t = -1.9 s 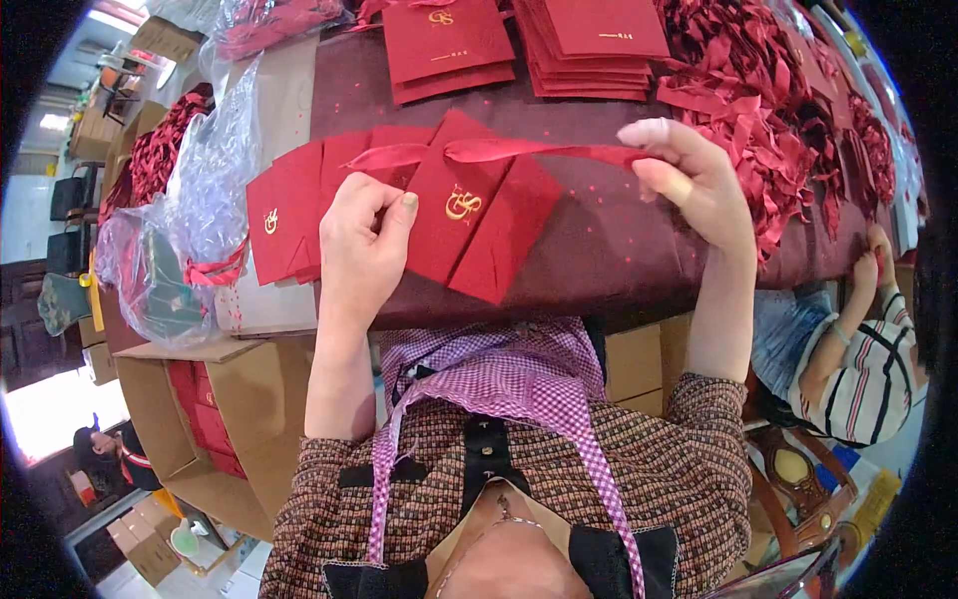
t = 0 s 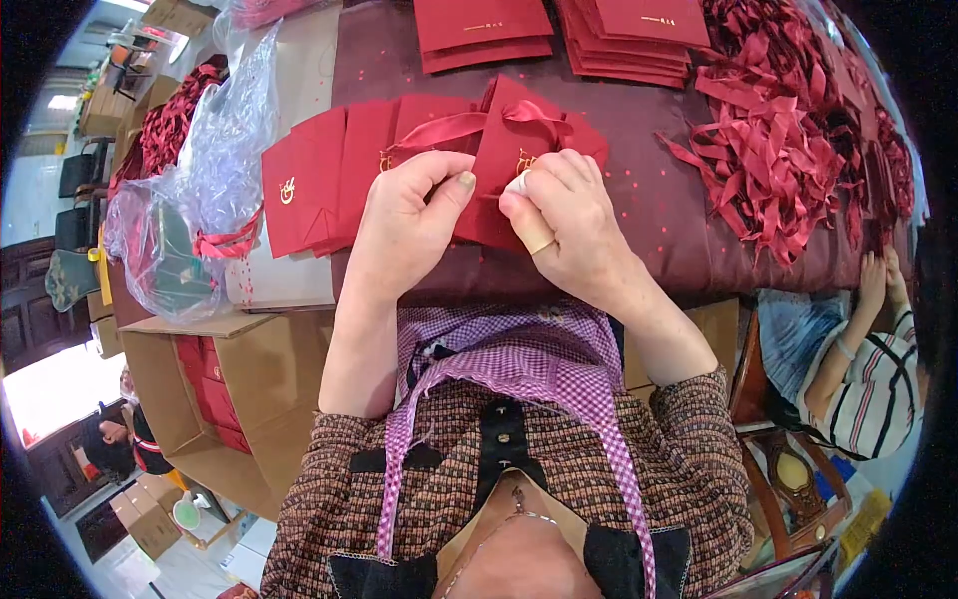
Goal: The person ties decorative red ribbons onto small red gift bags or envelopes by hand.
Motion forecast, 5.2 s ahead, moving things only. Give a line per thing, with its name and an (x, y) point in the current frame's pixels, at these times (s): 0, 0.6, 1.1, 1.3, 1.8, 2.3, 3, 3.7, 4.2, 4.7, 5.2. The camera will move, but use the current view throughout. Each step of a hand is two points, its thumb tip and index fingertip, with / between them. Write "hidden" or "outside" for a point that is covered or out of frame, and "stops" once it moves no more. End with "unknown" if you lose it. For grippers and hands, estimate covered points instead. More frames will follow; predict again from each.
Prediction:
red paper gift bag with gold logo: (536, 157) (544, 150) (553, 170) (552, 195) (552, 284) (555, 320) (545, 209) (533, 219) (535, 230) (538, 237) (550, 228)
red satin ribbon: (516, 115) (526, 115) (541, 132) (540, 146) (496, 227) (490, 225) (417, 160) (441, 149) (441, 148) (445, 160) (470, 149)
left hand: (467, 178)/(473, 166) (482, 186)/(484, 173) (495, 225)/(501, 216) (498, 241)/(501, 232) (447, 174)/(474, 182) (525, 261)/(553, 219) (486, 174)/(475, 166) (492, 180)/(488, 162) (495, 182)/(493, 166) (498, 186)/(499, 167) (500, 172)/(509, 155)
right hand: (504, 207)/(518, 203) (505, 201)/(523, 200) (523, 234)/(544, 227) (546, 255)/(560, 201) (569, 270)/(575, 265) (560, 288)/(555, 257) (671, 133)/(674, 125) (547, 167)/(543, 150) (542, 171)/(545, 164) (540, 178)/(541, 172) (552, 174)/(567, 159)

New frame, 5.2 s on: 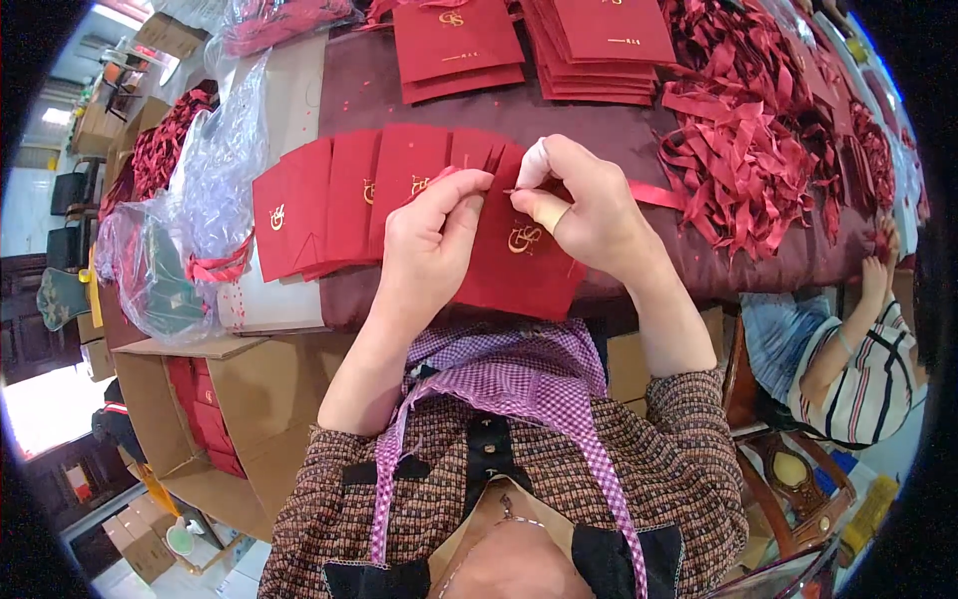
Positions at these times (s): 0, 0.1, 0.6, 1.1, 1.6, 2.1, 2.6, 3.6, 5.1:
red paper gift bag with gold logo: (524, 247) (526, 248) (542, 259) (535, 272) (521, 283) (538, 267) (520, 239) (497, 190) (510, 183)
red satin ribbon: (446, 175) (451, 173) (461, 176) (465, 178) (452, 254) (491, 174) (477, 151) (420, 151) (435, 135)
red satin ribbon: (647, 193) (649, 193) (533, 216) (541, 226) (492, 218) (477, 208) (538, 196) (519, 144) (512, 145)
left hand: (474, 196)/(483, 179) (478, 200)/(491, 177) (495, 215)/(499, 205) (500, 230)/(503, 221) (413, 184)/(426, 181) (474, 256)/(468, 239) (451, 232)/(442, 226) (449, 231)/(451, 202) (449, 231)/(450, 198)
right hand: (524, 195)/(537, 181) (526, 201)/(540, 183) (537, 192)/(524, 160) (536, 207)/(525, 196) (541, 216)/(530, 209) (526, 197)/(523, 187) (638, 154)/(641, 139) (609, 186)/(632, 185) (489, 227)/(493, 219)

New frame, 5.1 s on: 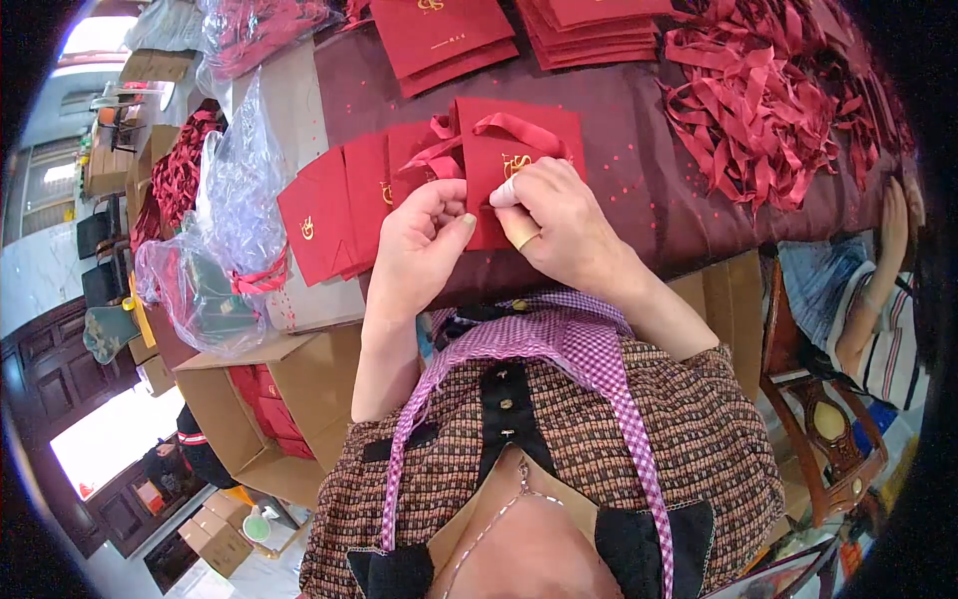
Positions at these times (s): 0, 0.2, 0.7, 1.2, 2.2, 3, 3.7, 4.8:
red paper gift bag with gold logo: (521, 165) (522, 163) (535, 160) (544, 208) (538, 214) (500, 182) (438, 20) (428, 10)
red paper gift bag with gold logo: (416, 153) (416, 153) (416, 153) (416, 153) (416, 153) (416, 153) (416, 153) (475, 190)
red satin ribbon: (440, 129) (442, 128) (444, 126) (461, 131) (487, 124) hidden hidden hidden
red satin ribbon: (516, 129) (519, 129) (516, 123) (458, 166) (515, 197) (429, 147) outside outside
left hand: (470, 219)/(466, 186) (472, 218)/(469, 190) (475, 209)/(484, 184) (492, 220)/(499, 207) (487, 213)/(485, 217) (404, 185)/(427, 184) (377, 202)/(369, 197) (419, 171)/(404, 174)
right hand: (507, 212)/(508, 204) (505, 215)/(506, 204) (516, 211)/(523, 205) (521, 208)/(498, 179) (525, 138)/(528, 115) (547, 191)/(513, 98) (470, 53)/(458, 15) (661, 91)/(664, 87)

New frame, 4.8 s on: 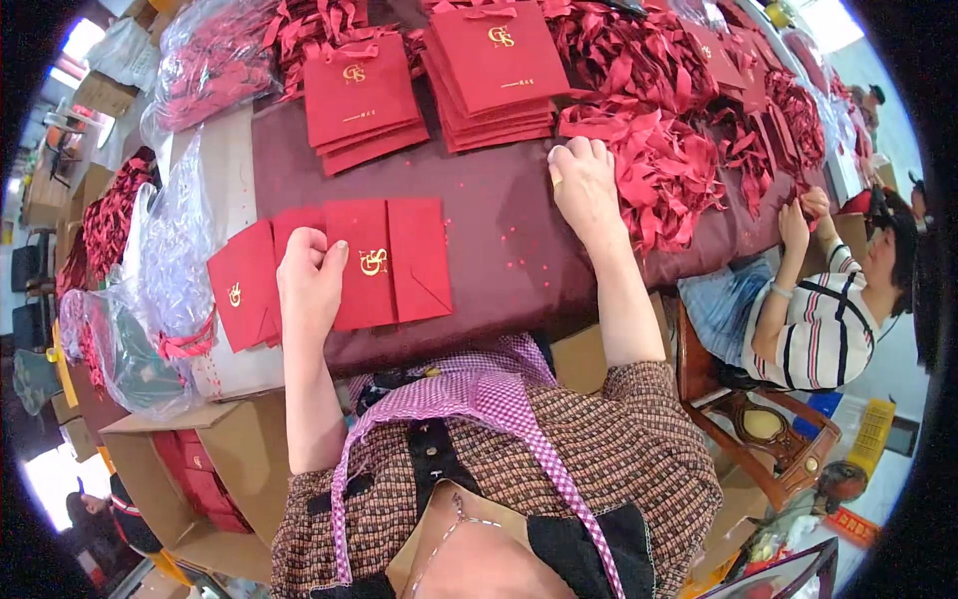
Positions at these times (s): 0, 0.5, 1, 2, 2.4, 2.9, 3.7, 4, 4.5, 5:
red paper gift bag with gold logo: (386, 262) (392, 266) (414, 269) (410, 280) (410, 289) (411, 275) (372, 296) (380, 291) (369, 267) (372, 237)
red satin ribbon: hidden (572, 173) (443, 202) (507, 204) (507, 210) (506, 214) (369, 251) (412, 250) (399, 233) (400, 202)
red satin ribbon: hidden hidden (529, 182) (446, 187) stops
left hand: (338, 243)/(323, 245) (345, 245)/(338, 236) (371, 245)/(363, 228) (381, 250)/(371, 234) (380, 251)/(374, 233) (377, 242)/(378, 218) (282, 247)/(295, 240) (310, 279)/(303, 268) (322, 273)/(312, 275) (324, 256)/(317, 259)
right hand: (555, 162)/(558, 159) (570, 196)/(577, 183) (470, 206)/(466, 189) (407, 236)/(408, 227) (400, 238)/(402, 231) (403, 233)/(403, 226) (413, 241)/(406, 235) (407, 223)/(399, 214) (465, 241)/(462, 212) (510, 230)/(499, 201)

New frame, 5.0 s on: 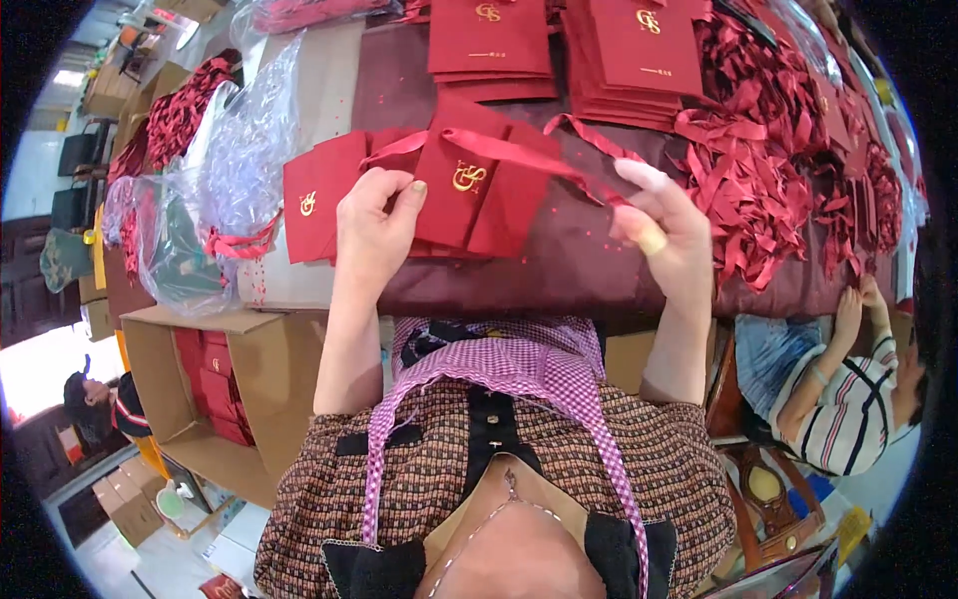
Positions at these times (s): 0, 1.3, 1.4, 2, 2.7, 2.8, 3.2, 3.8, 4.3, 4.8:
red paper gift bag with gold logo: (482, 180) (482, 173) (483, 173) (503, 166) (510, 165) (510, 165) (507, 159) (519, 159) (515, 208) (504, 307)
red satin ribbon: (516, 153) (465, 155) (464, 151) (498, 141) (508, 142) (508, 141) (492, 133) (512, 138) (480, 170) (455, 237)
left hand: (417, 187)/(408, 188) (432, 192)/(436, 184) (431, 192)/(437, 183) (457, 198)/(460, 191) (465, 211)/(465, 191) (465, 210)/(466, 192) (466, 208)/(467, 189) (468, 213)/(478, 193) (473, 229)/(480, 222) (403, 176)/(418, 182)
right hand: (622, 214)/(617, 182) (553, 197)/(523, 184) (566, 192)/(533, 175) (495, 206)/(500, 197) (493, 209)/(501, 208) (496, 210)/(500, 207) (490, 217)/(492, 203) (500, 210)/(505, 202) (517, 232)/(500, 196) (525, 293)/(525, 278)

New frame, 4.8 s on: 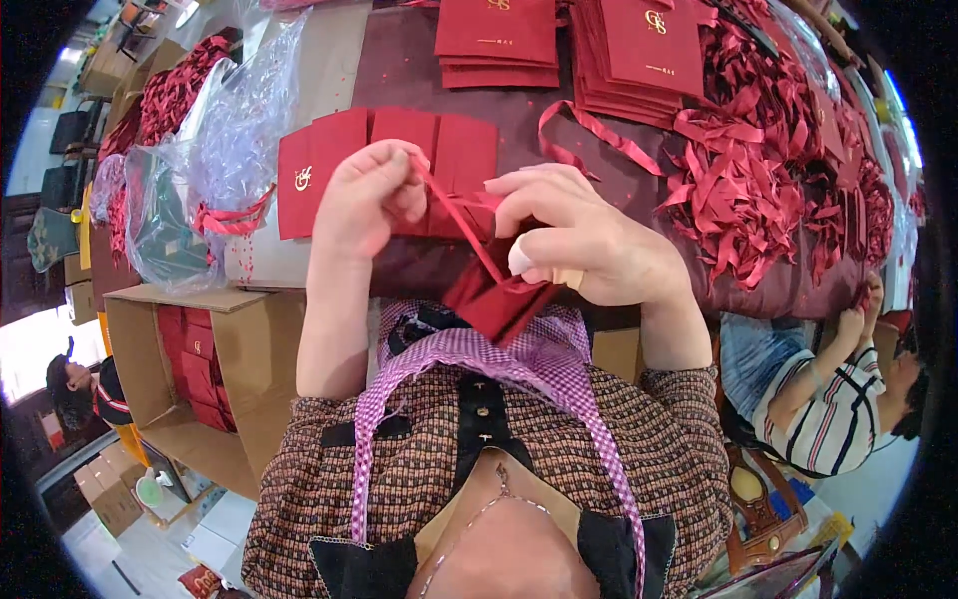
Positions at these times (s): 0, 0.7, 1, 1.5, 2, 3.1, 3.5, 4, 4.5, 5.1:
red paper gift bag with gold logo: (506, 288) (509, 206) (502, 197) (493, 193) (491, 215) (501, 238) (500, 239) (516, 247) (506, 254) (519, 236)
red satin ribbon: (457, 217) (410, 161) (426, 147) (424, 140) (434, 140) (430, 161) (428, 168) (446, 170) (436, 166) (452, 144)
red satin ribbon: (596, 129) (596, 129) (593, 121) (578, 128) (630, 161) (611, 165) (610, 170) (643, 176) (648, 181) (525, 245)
left hand: (408, 153)/(422, 160) (427, 193)/(422, 182) (444, 176)/(446, 160) (443, 175)/(435, 161) (452, 184)/(449, 155) (473, 205)/(482, 183) (472, 198)/(483, 177) (490, 196)/(493, 190) (470, 192)/(476, 201) (484, 241)/(482, 188)
right hand: (527, 274)/(529, 258) (592, 137)/(587, 118) (592, 176)/(602, 170) (608, 187)/(593, 153) (511, 186)/(520, 171) (494, 186)/(508, 184) (500, 208)/(517, 196) (512, 196)/(514, 169) (513, 210)/(513, 198) (534, 171)/(538, 162)

